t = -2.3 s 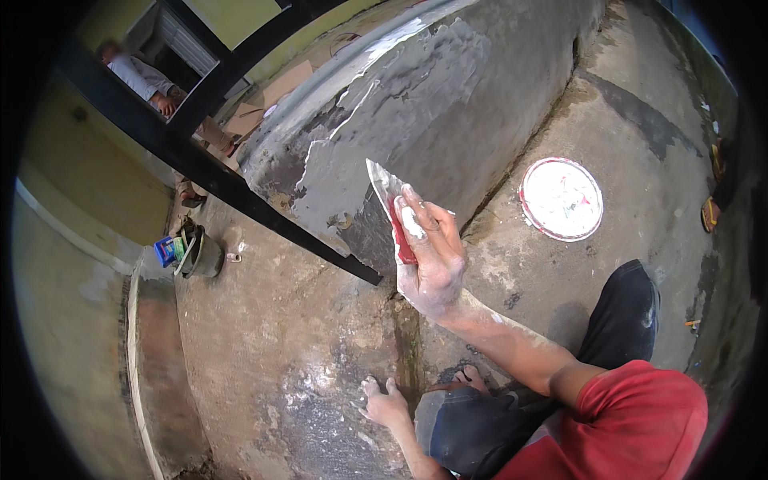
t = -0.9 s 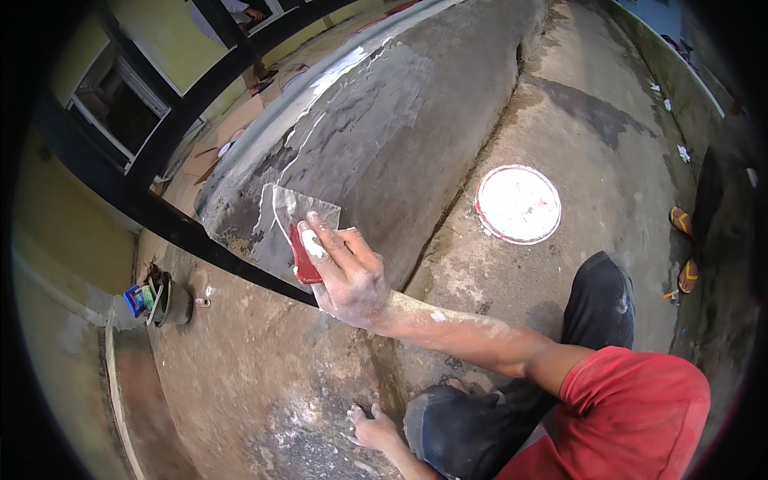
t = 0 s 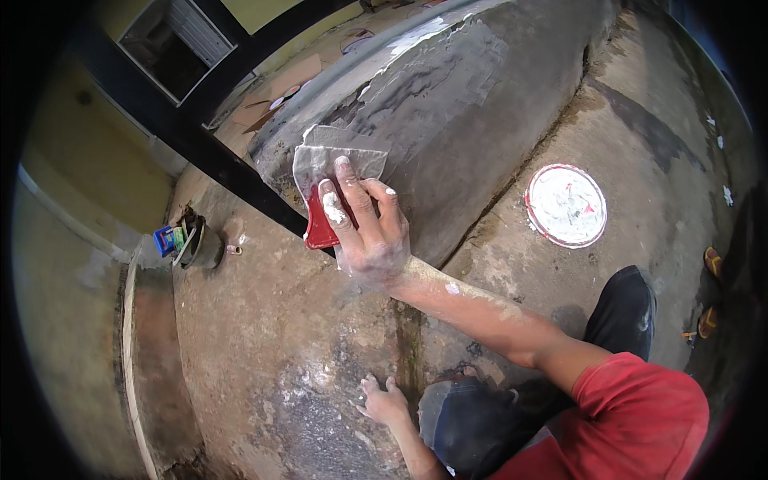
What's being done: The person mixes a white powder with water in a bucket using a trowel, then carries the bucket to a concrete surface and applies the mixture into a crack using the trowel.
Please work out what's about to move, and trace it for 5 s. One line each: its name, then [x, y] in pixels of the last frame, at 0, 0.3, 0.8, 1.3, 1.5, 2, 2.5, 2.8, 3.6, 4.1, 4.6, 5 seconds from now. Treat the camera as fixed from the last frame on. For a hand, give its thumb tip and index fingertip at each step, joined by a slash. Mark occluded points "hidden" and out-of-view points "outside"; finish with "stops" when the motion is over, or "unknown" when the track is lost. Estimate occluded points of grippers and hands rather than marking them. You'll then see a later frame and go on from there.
red-handled putty knife: [332, 192] [385, 196] [382, 271] [398, 278] [394, 209] [332, 194] [546, 114] [435, 174] [386, 240] [454, 155] [491, 96] [403, 247]
right hand: [340, 222]/[332, 191] [384, 232]/[378, 196] [391, 284]/[381, 265] [404, 292]/[398, 270] [400, 244]/[398, 211] [347, 237]/[341, 198] [537, 122]/[531, 116] [437, 198]/[440, 170] [400, 261]/[393, 232] [455, 159]/[455, 157] [484, 120]/[501, 101] [420, 260]/[420, 232]

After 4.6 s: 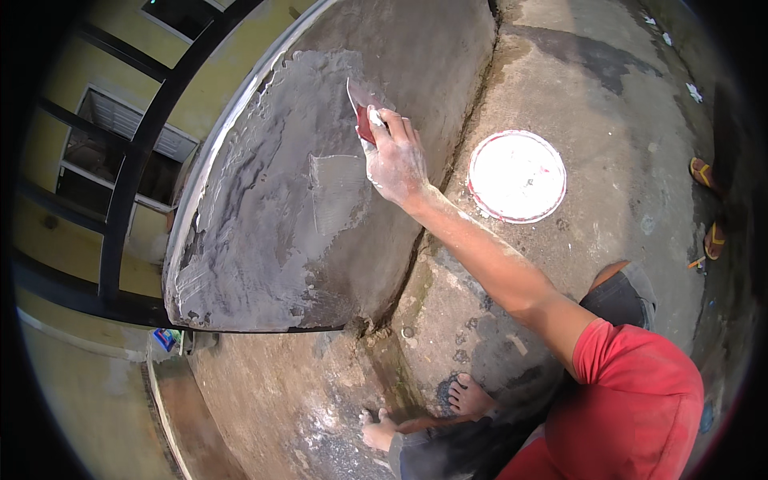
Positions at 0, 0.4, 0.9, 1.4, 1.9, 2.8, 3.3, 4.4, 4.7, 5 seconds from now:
red-handled putty knife: [364, 114] [322, 313] [301, 307] [310, 333] [314, 333] [275, 333] [263, 321] [374, 163] [332, 335] [435, 185]
right hand: [367, 143]/[376, 114] [343, 319]/[332, 294] [323, 317]/[302, 297] [339, 324]/[318, 303] [337, 336]/[314, 320] [300, 332]/[277, 315] [286, 324]/[263, 304] [384, 179]/[381, 163] [352, 339]/[335, 324] [442, 188]/[436, 181]

